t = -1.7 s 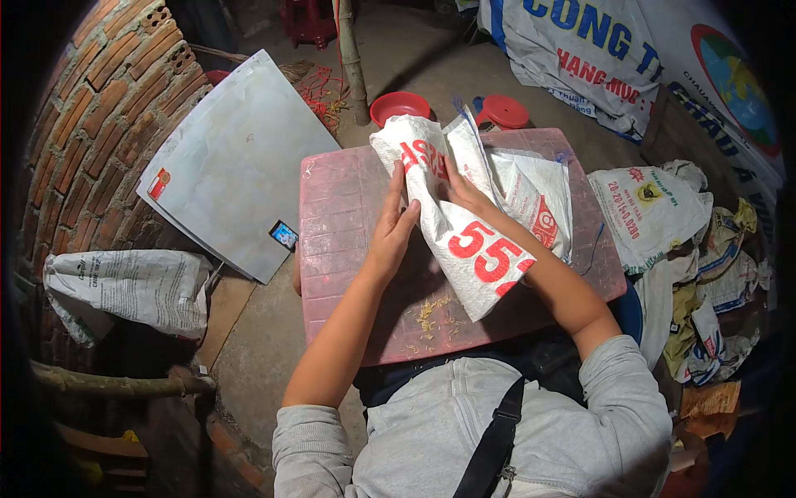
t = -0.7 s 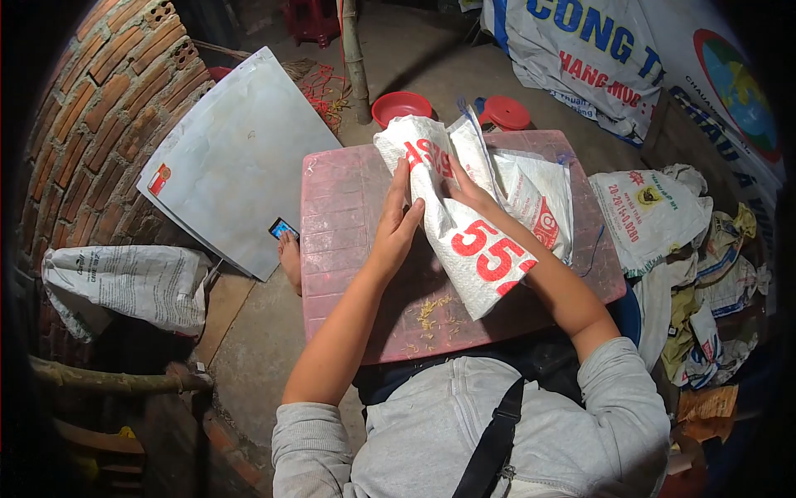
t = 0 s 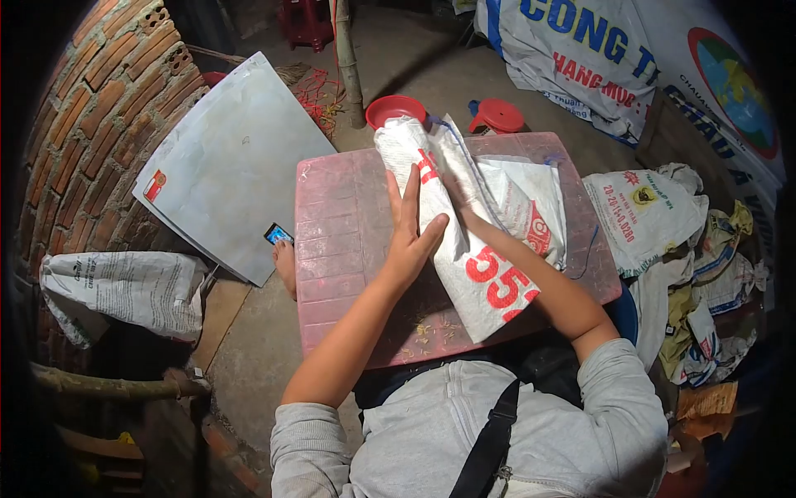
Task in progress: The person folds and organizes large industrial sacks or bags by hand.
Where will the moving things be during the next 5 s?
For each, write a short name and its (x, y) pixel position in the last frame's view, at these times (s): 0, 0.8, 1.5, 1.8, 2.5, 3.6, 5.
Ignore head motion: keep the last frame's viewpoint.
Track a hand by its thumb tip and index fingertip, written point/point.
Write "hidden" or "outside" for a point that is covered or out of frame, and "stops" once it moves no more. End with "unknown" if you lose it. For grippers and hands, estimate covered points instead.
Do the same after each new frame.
white woven sack bundle with red print: (463, 224) (458, 226) (454, 228) (447, 228) (471, 215) (471, 213) (471, 208)

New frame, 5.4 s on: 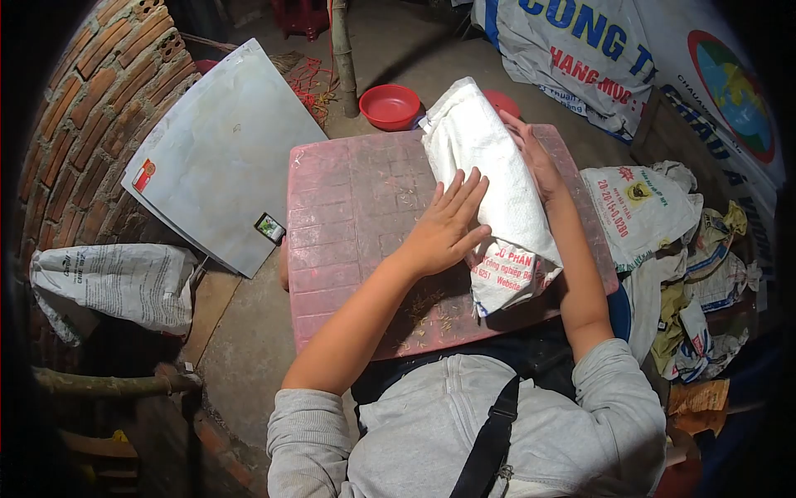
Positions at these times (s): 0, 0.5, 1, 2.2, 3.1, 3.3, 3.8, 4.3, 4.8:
white woven sack bundle with red print: (493, 194) (499, 197) (468, 204) (442, 208) (439, 210) (438, 210) (442, 206) (431, 183) (451, 201)
left hand: (487, 229)/(485, 179) (474, 209)/(450, 167) (441, 177)/(401, 165) (416, 178)/(418, 177) (430, 185)/(427, 177) (428, 186)/(425, 177) (427, 183)/(423, 176) (411, 169)/(412, 160) (431, 184)/(429, 176)
right hand: (520, 126)/(496, 116) (506, 156)/(497, 152) (486, 161)/(466, 151) (457, 174)/(461, 146) (438, 202)/(447, 156) (438, 198)/(447, 157) (492, 168)/(482, 151) (484, 170)/(468, 150) (467, 169)/(456, 163)

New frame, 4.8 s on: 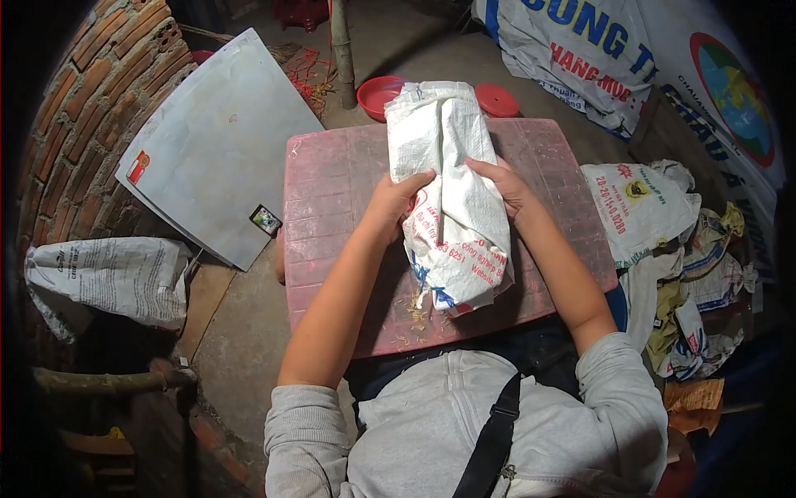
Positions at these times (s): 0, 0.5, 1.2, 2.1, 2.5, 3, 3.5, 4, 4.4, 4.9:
white woven sack bundle with red print: (450, 194) (449, 193) (441, 185) (437, 196) (437, 196) (449, 206) (444, 203) (441, 208) (437, 207) (433, 205)
left hand: (431, 176)/(429, 168) (435, 178)/(395, 136) (416, 169)/(384, 128) (408, 151)/(411, 161) (420, 161)/(418, 172) (423, 169)/(398, 150) (413, 157)/(400, 145) (411, 155)/(397, 136) (379, 145)/(370, 130) (362, 143)/(355, 134)
right hand: (467, 161)/(456, 155) (464, 160)/(462, 152) (467, 153)/(470, 146) (386, 255)/(402, 234) (390, 256)/(408, 238) (457, 163)/(473, 136) (466, 153)/(465, 137) (456, 162)/(443, 167) (457, 162)/(448, 162) (464, 159)/(453, 152)

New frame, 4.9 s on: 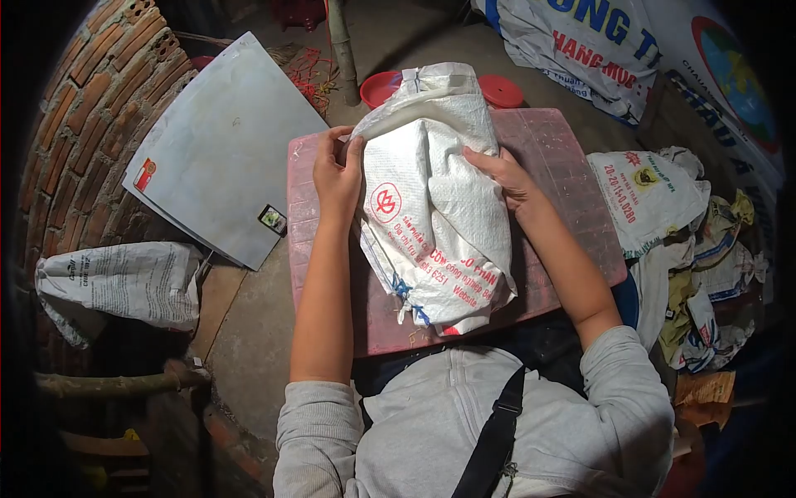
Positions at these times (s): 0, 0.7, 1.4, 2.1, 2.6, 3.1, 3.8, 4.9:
white woven sack bundle with red print: (434, 199) (447, 163) (450, 174) (370, 123) (513, 105) (520, 131) (524, 121) (376, 110)
left hand: (361, 141)/(353, 132) (402, 151)/(399, 139) (400, 152)/(430, 148) (362, 139)/(343, 116) (438, 189)/(445, 148) (462, 207)/(455, 143) (417, 164)/(403, 153) (363, 139)/(362, 123)
right hand: (463, 152)/(453, 145) (486, 131)/(482, 132) (489, 129)/(457, 134) (504, 118)/(472, 120) (490, 161)/(479, 134) unknown

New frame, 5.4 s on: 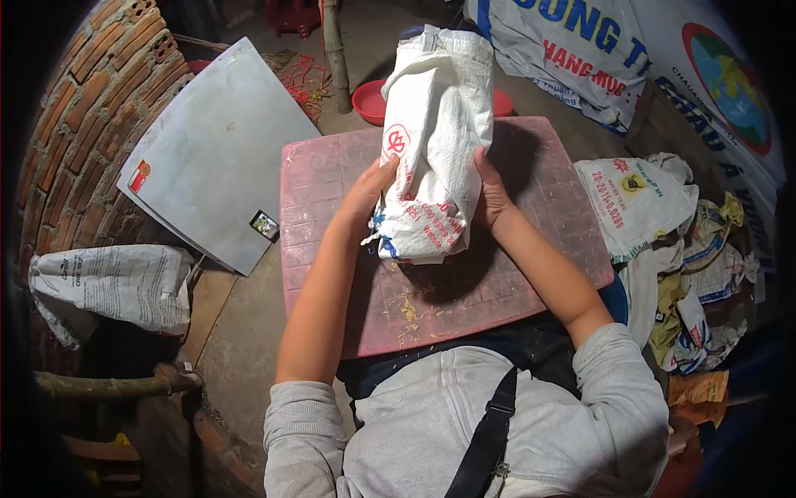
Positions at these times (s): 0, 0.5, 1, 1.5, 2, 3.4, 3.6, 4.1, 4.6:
white woven sack bundle with red print: (437, 143) (437, 134) (455, 106) (454, 98) (404, 115) (427, 133) (418, 135) (419, 141) (419, 158)
left hand: (395, 157)/(408, 155) (395, 166)/(371, 140) (397, 156)/(396, 156) (387, 157)/(388, 158) (367, 144)/(391, 143) (389, 159)/(407, 140) (402, 175)/(415, 147) (415, 191)/(419, 157) (375, 186)/(397, 162)
right hand: (479, 148)/(441, 148) (471, 144)/(453, 138) (483, 138)/(481, 128) (483, 135)/(481, 126) (497, 128)/(453, 127) (459, 154)/(456, 133) (456, 157)/(452, 133) (472, 165)/(445, 143) (467, 161)/(447, 158)

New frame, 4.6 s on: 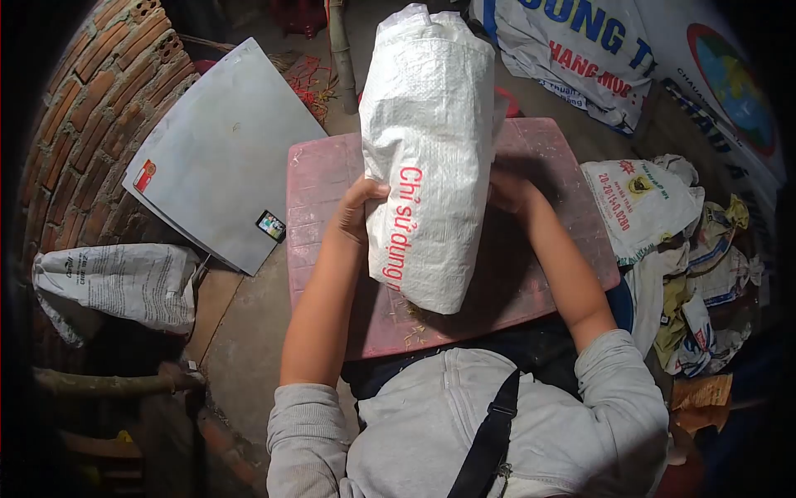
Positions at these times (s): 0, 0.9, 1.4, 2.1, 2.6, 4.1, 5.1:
white woven sack bundle with red print: (427, 159) (410, 148) (414, 159) (409, 148) (437, 155) (440, 136) (429, 157)
left hand: (382, 186)/(404, 163) (382, 162)/(380, 145) (407, 173)/(372, 144) (384, 158)/(381, 144) (403, 177)/(394, 150) (436, 185)/(406, 146) (401, 171)/(404, 162)
right hand: (474, 162)/(454, 159) (461, 178)/(455, 143) (463, 181)/(453, 150) (484, 144)/(460, 141) (466, 166)/(436, 161) (463, 158)/(463, 147) (480, 152)/(451, 150)

